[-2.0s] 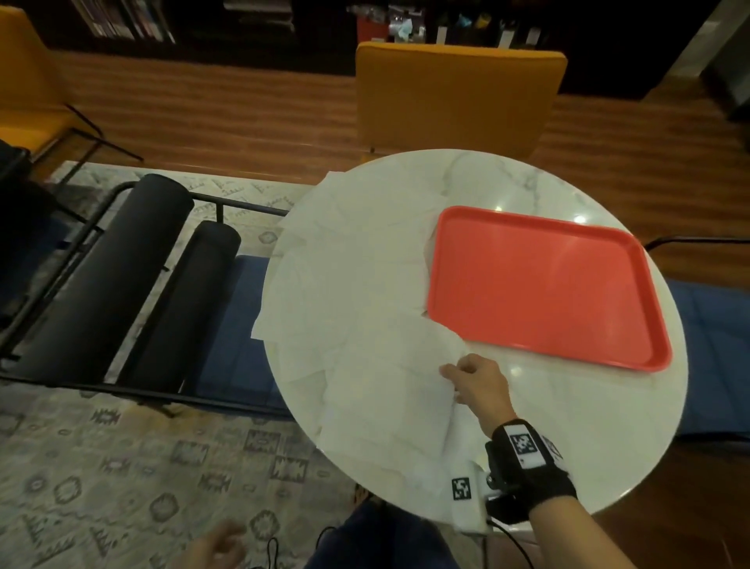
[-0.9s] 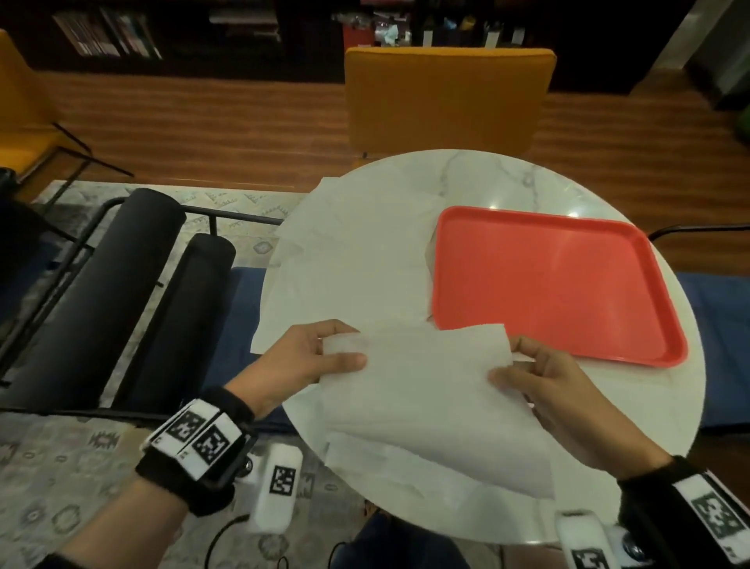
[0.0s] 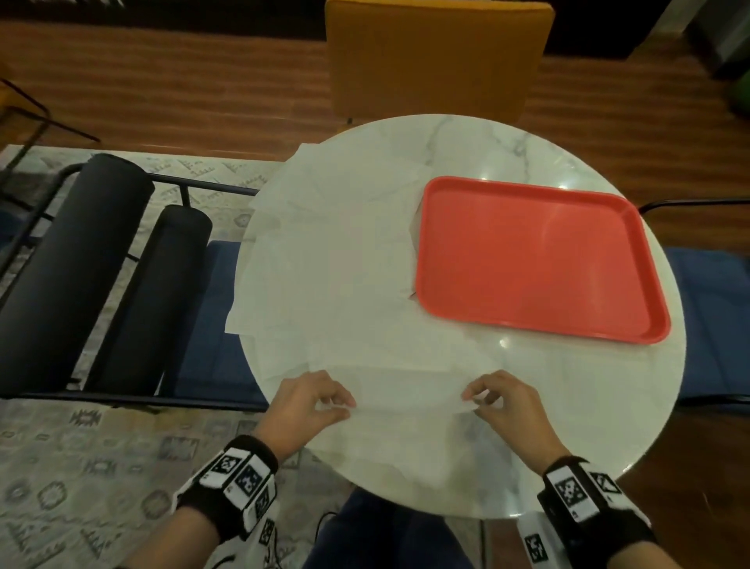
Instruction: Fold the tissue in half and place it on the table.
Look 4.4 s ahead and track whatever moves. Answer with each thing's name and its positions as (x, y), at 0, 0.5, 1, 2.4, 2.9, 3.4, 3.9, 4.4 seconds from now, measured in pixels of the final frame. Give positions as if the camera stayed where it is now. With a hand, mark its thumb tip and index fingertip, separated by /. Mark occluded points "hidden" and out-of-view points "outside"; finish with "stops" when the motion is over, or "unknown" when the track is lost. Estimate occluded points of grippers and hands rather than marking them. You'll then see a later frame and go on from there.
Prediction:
white tissue: (404, 417) (389, 422) (406, 415) (594, 379) (585, 372) stops
white tissue: hidden hidden hidden (375, 398) (375, 398) (375, 398) (387, 389) (392, 393)
left hand: (349, 414)/(355, 408) (382, 405)/(373, 359) (385, 409)/(369, 378) (447, 376)/(449, 360) unknown
right hand: (476, 409)/(465, 403) (378, 395)/(383, 356) (446, 410)/(457, 370) (632, 378)/(629, 390) unknown

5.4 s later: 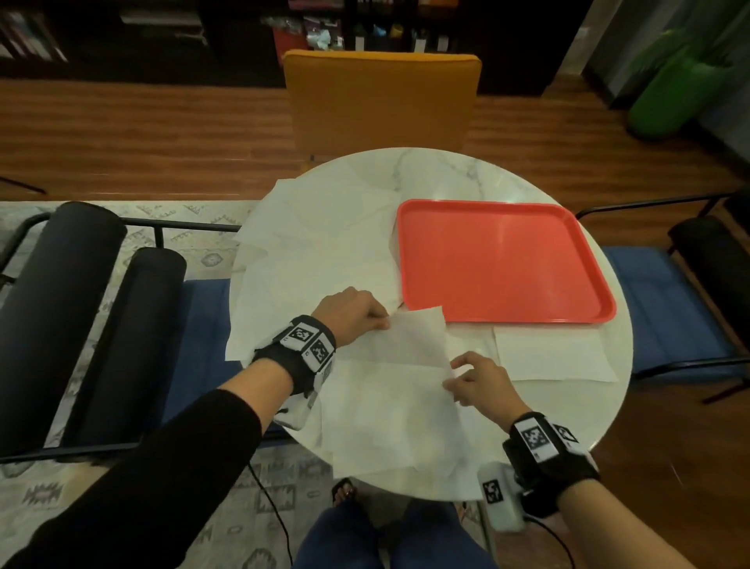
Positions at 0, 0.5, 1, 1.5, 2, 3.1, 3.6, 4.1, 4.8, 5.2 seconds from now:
white tissue: (389, 391) (409, 354) (382, 392) (383, 415) (380, 420) (391, 406) (480, 364) (511, 361) (558, 355) (558, 355)
left hand: (390, 322)/(385, 328) (365, 334)/(361, 336) (337, 343)/(332, 342) (324, 401)/(327, 400) (359, 390)/(359, 358) (375, 366)/(375, 364) (445, 328)/(448, 325) unknown
right hand: (446, 384)/(452, 370) (439, 335)/(454, 339) (435, 338)/(435, 338) (439, 402)/(438, 402) (397, 383)/(394, 351) (419, 393)/(428, 348) (559, 357)/(546, 350) unknown

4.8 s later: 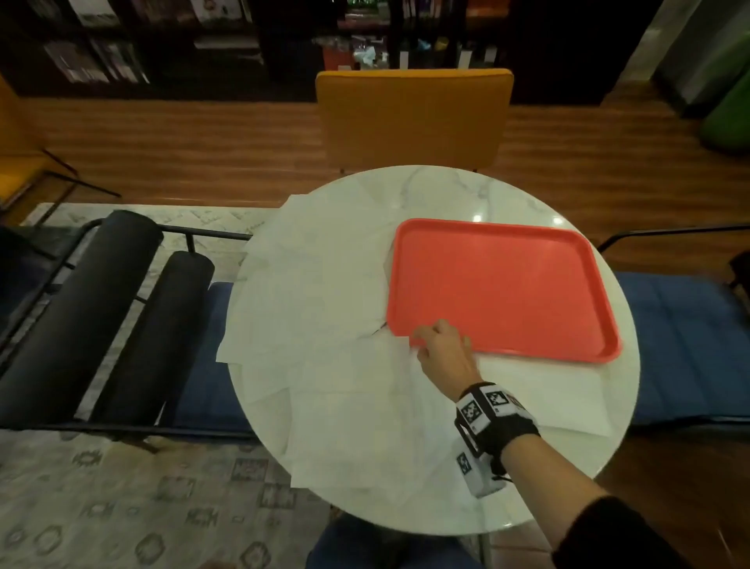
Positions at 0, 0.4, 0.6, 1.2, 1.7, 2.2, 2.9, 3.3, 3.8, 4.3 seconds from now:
white tissue: (352, 411) (347, 409) (344, 408) (335, 404) (334, 412) (348, 415) (358, 448) (344, 445) (361, 446) (356, 443)

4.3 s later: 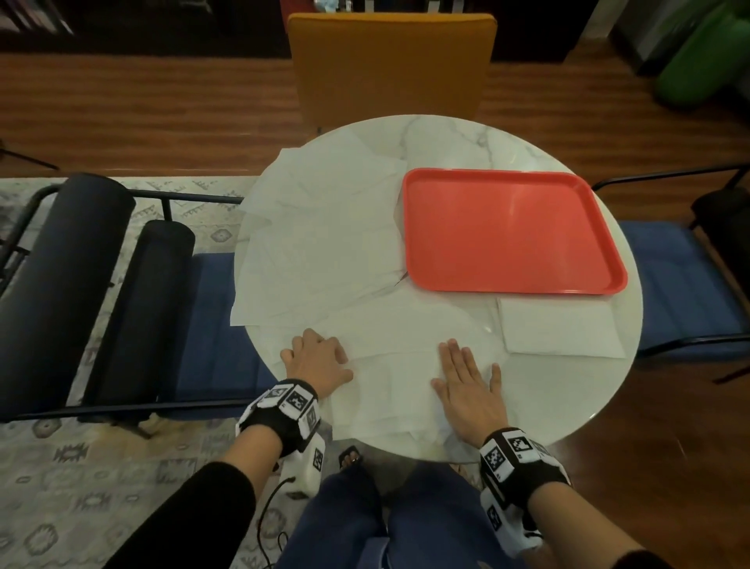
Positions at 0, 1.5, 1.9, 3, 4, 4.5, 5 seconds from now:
white tissue: (393, 391) (561, 317) (562, 326) stops
white tissue: hidden hidden (389, 383) hidden (387, 369) (395, 368) (391, 385)
left hand: (349, 369)/(344, 358) (392, 346)/(395, 336) unknown
right hand: (438, 377)/(449, 344) (615, 310)/(605, 305) unknown

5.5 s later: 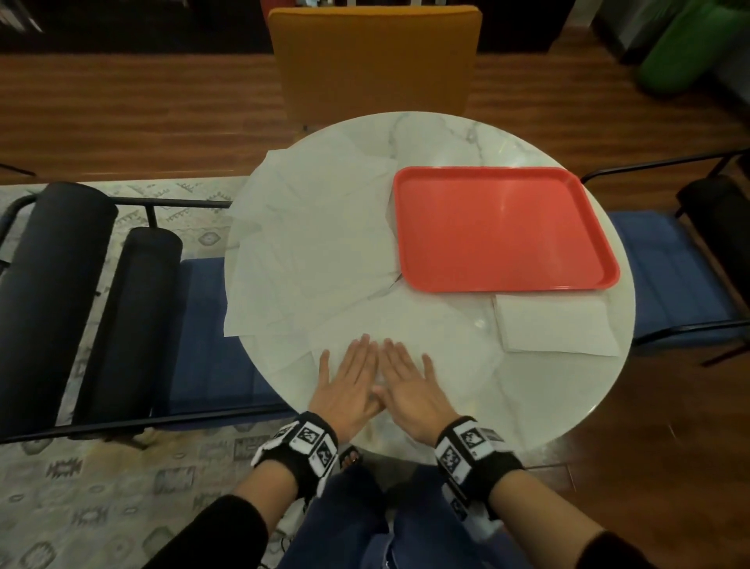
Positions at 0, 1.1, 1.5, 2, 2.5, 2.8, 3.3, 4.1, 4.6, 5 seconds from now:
white tissue: (381, 393) (408, 390) (467, 354) (565, 313) (563, 320) stops
white tissue: hidden hidden hidden hidden (378, 334) (378, 334) (392, 329) (417, 318) (405, 268) (394, 361)
left hand: (389, 390)/(370, 345) (392, 360)/(389, 362) (420, 329)/(418, 326) (411, 329)/(417, 324) unknown
right hand: (378, 383)/(381, 347) (434, 381)/(443, 339) (515, 342)/(512, 345) (605, 317)/(602, 317) unknown

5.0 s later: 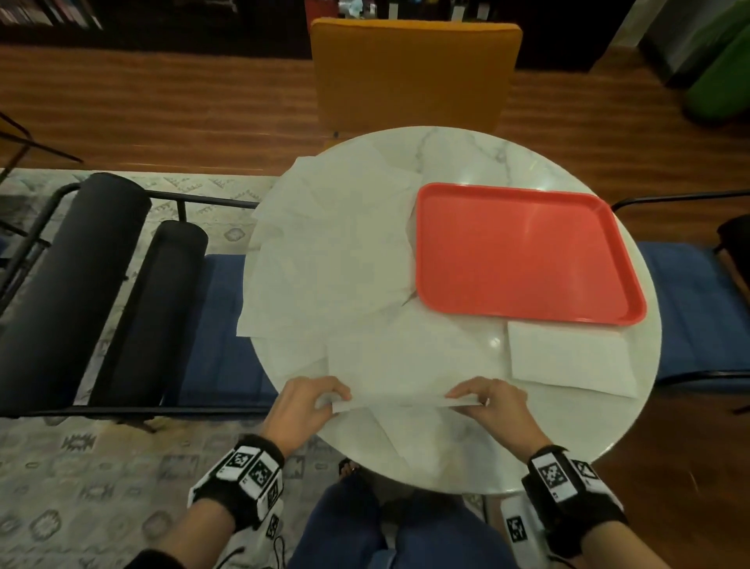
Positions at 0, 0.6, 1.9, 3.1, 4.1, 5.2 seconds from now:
white tissue: (401, 378) (388, 369) (400, 359) (582, 357) stops
white tissue: (428, 420) (428, 420) (428, 420) (428, 420) hidden (399, 373)
left hand: (333, 407)/(353, 402) (336, 371)/(327, 354) (381, 413)/(378, 369) unknown
right hand: (447, 404)/(446, 403) (438, 352)/(443, 353) (443, 381)/(440, 386) unknown

